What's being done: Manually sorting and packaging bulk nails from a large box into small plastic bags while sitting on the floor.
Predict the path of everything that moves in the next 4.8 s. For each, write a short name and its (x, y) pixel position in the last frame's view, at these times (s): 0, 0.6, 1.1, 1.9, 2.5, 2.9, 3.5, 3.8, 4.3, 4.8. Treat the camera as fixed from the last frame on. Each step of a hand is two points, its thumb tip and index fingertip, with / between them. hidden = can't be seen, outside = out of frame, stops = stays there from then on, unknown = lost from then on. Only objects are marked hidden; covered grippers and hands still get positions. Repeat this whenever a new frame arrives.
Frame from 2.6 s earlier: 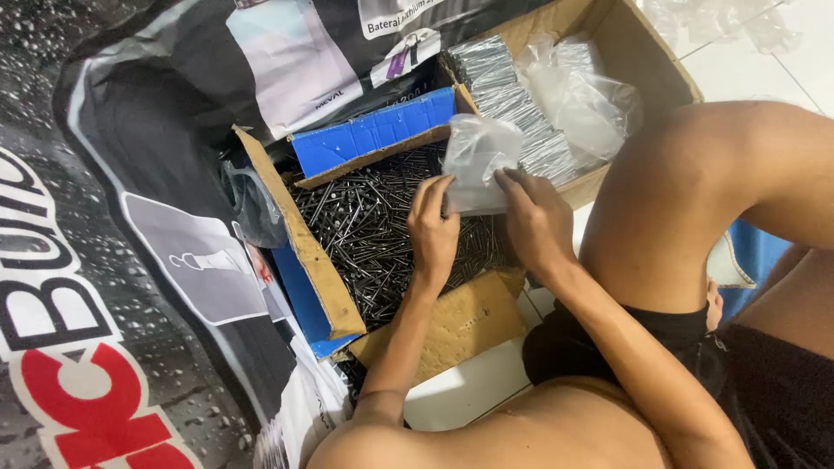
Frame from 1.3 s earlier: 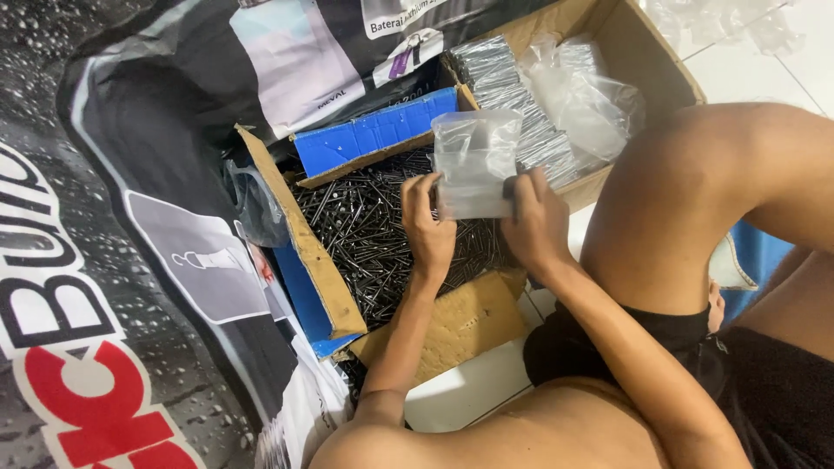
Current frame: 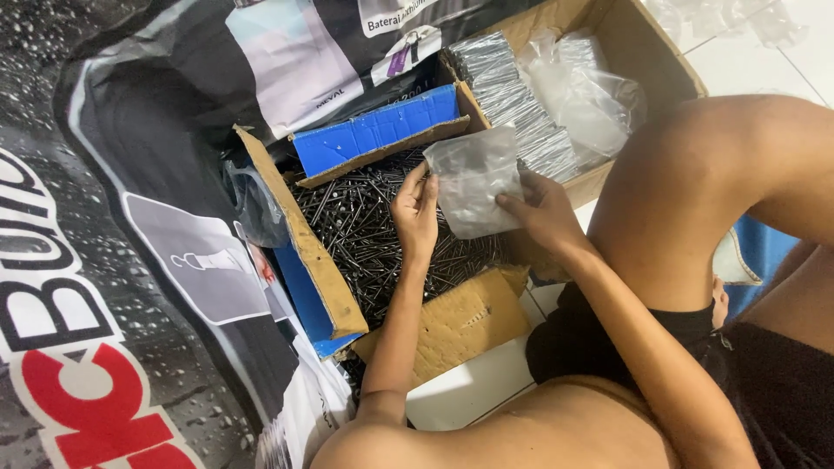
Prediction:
small clear plastic bag: (474, 182) (472, 183) (472, 200) (482, 218) (490, 226) (484, 218) (478, 185) (479, 180) (481, 163) (480, 160)
left hand: (434, 179)/(432, 159) (417, 185)/(395, 156) (487, 201)/(491, 182) (472, 201)/(473, 190) (470, 197)/(468, 199) (450, 192)/(442, 175) (460, 193)/(432, 164) (485, 218)/(465, 172) (471, 199)/(448, 168) (460, 196)/(444, 167)
right hand: (497, 197)/(506, 174) (486, 195)/(496, 190) (499, 217)/(501, 212) (498, 217)/(501, 213) (501, 212)/(501, 210) (506, 203)/(506, 203) (511, 190)/(520, 183) (526, 180)/(525, 171) (507, 187)/(515, 183) (520, 185)/(522, 183)

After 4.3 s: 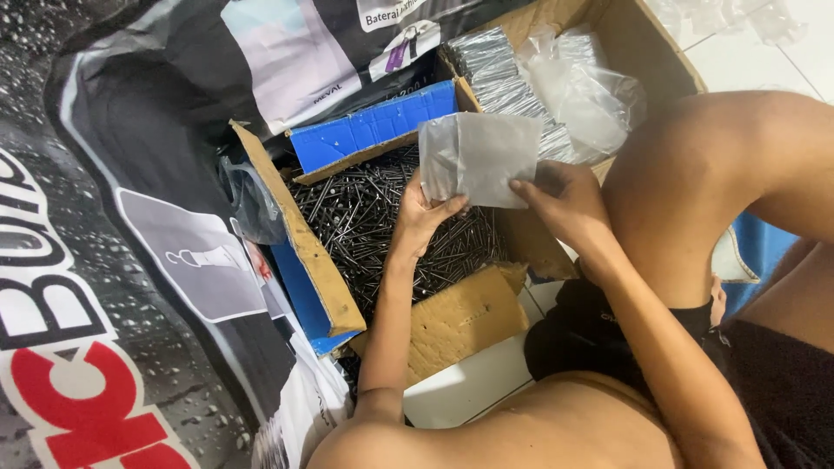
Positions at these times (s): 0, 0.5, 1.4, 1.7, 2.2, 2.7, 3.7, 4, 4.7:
small clear plastic bag: (480, 159) (479, 155) (474, 198) (477, 204) (485, 221) (486, 222) (475, 196) (476, 196) (486, 160)
left hand: (469, 195)/(447, 163) (458, 193)/(442, 163) (468, 198)/(443, 158) (457, 190)/(448, 179) (465, 194)/(460, 186) (461, 191)/(459, 188) (412, 171)/(419, 151) (411, 173)/(416, 150) (447, 203)/(420, 168)
right hand: (506, 183)/(514, 179) (519, 181)/(521, 179) (497, 203)/(505, 183) (503, 193)/(504, 187) (499, 198)/(500, 186) (505, 184)/(504, 188) (518, 181)/(522, 159) (511, 185)/(515, 166) (475, 223)/(466, 213)

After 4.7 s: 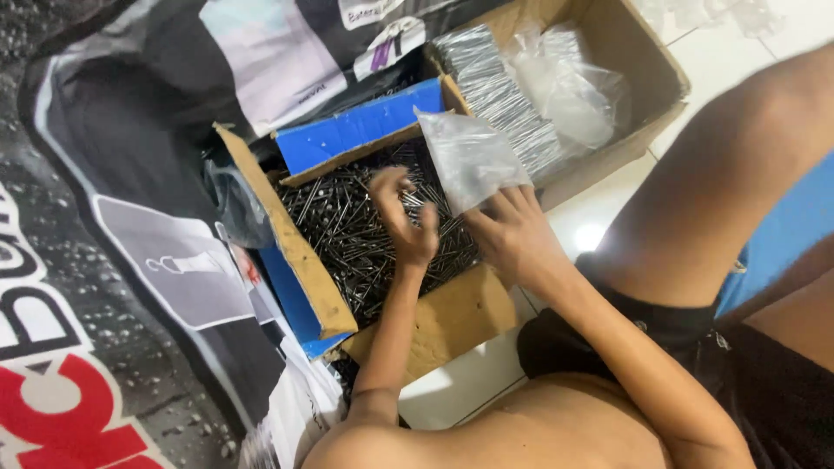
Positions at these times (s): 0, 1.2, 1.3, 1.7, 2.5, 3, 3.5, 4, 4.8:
small clear plastic bag: (472, 159) (425, 195) (427, 197) (421, 195) (422, 193) (420, 192) (413, 190) (422, 192) (455, 208)
left hand: (434, 203)/(406, 169) (386, 177)/(453, 157) (388, 175)/(453, 157) (381, 177)/(438, 156) (383, 185)/(446, 158) (378, 183)/(443, 156) (370, 183)/(431, 153) (389, 171)/(436, 154) (445, 215)/(450, 190)
right hand: (463, 222)/(453, 212) (404, 277)/(406, 200) (404, 280)/(406, 201) (402, 277)/(402, 204) (401, 280)/(399, 198) (399, 289)/(403, 199) (435, 284)/(433, 251) (459, 225)/(449, 195) (476, 202)/(471, 201)

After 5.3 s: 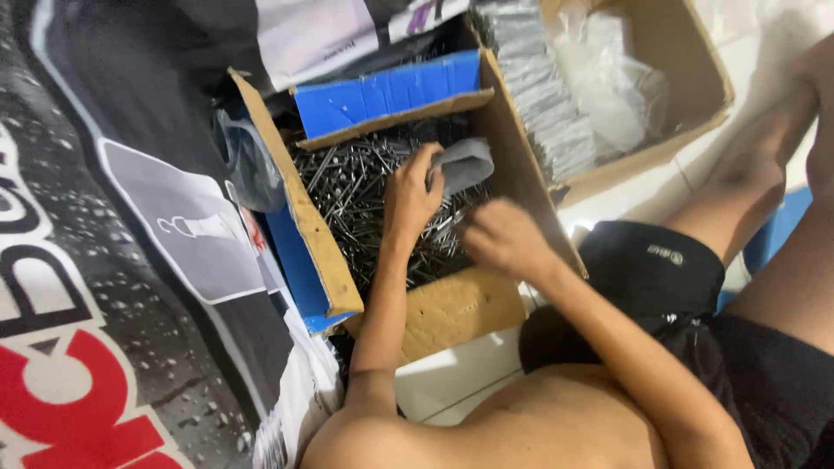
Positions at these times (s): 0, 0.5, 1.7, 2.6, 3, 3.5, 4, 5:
small clear plastic bag: (463, 165) (469, 179) (484, 188) (485, 201) (480, 201) (481, 201) (476, 204) (481, 194)
left hand: (438, 170)/(445, 152) (454, 175)/(451, 167) (470, 184)/(461, 178) (470, 185)/(466, 186) (469, 188)/(467, 188) (470, 189)/(476, 189) (471, 193)/(479, 191) (459, 176)/(466, 175)
right hand: (468, 238)/(471, 236) (460, 243)/(458, 246) (448, 248)/(445, 238) (508, 194)/(519, 186) (496, 206)/(497, 197) (491, 204)/(483, 201) (480, 206)/(488, 213) (507, 207)/(517, 208)

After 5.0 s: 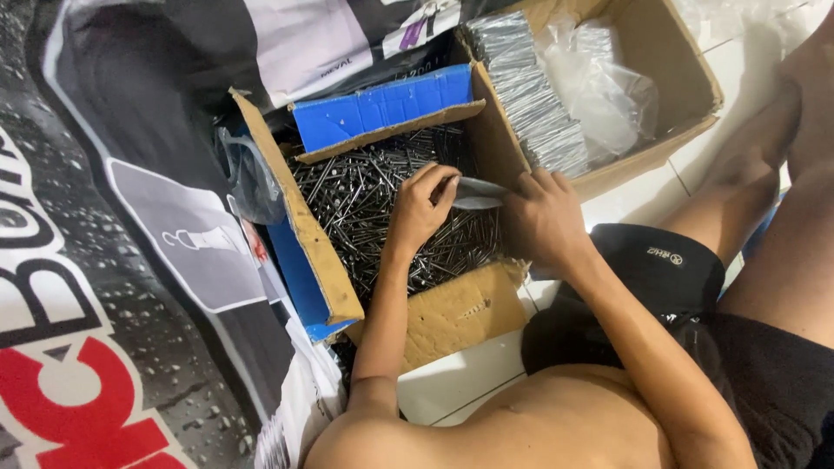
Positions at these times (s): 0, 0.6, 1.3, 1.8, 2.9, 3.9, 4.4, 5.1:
left hand: (454, 177)/(461, 176) (458, 183)/(459, 179) (459, 184)/(460, 179) (457, 184)/(460, 183) (456, 182)/(456, 179) (459, 182)/(462, 179) (459, 182)/(463, 179) (448, 194)/(454, 170)
right hand: (504, 207)/(514, 207) (491, 222)/(494, 210) (436, 258)/(436, 252) (438, 261)/(441, 254) (459, 238)/(459, 229) (486, 219)/(495, 205) (497, 228)/(489, 216) (503, 213)/(503, 216)

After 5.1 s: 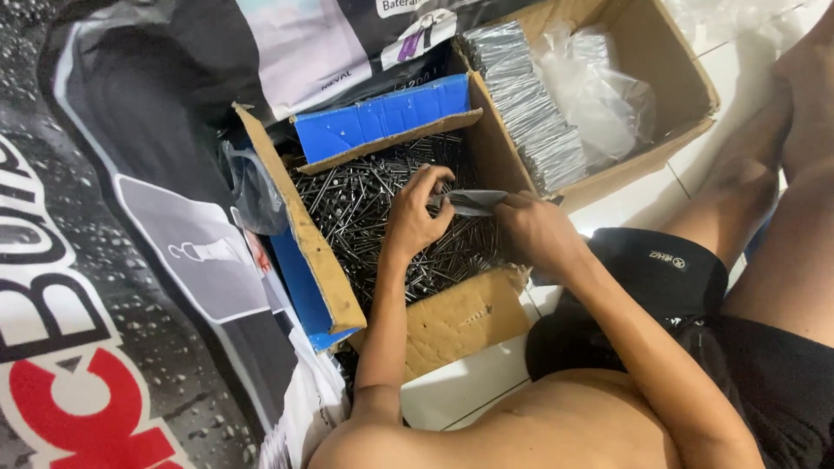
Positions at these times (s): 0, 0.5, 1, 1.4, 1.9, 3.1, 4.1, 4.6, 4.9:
right hand: (501, 220)/(502, 223) (505, 228)/(493, 220) (437, 254)/(436, 252) (439, 253)/(437, 251) (440, 250)/(437, 243) (432, 253)/(434, 254) (482, 191)/(476, 175) (471, 198)/(476, 200) (462, 208)/(473, 215)

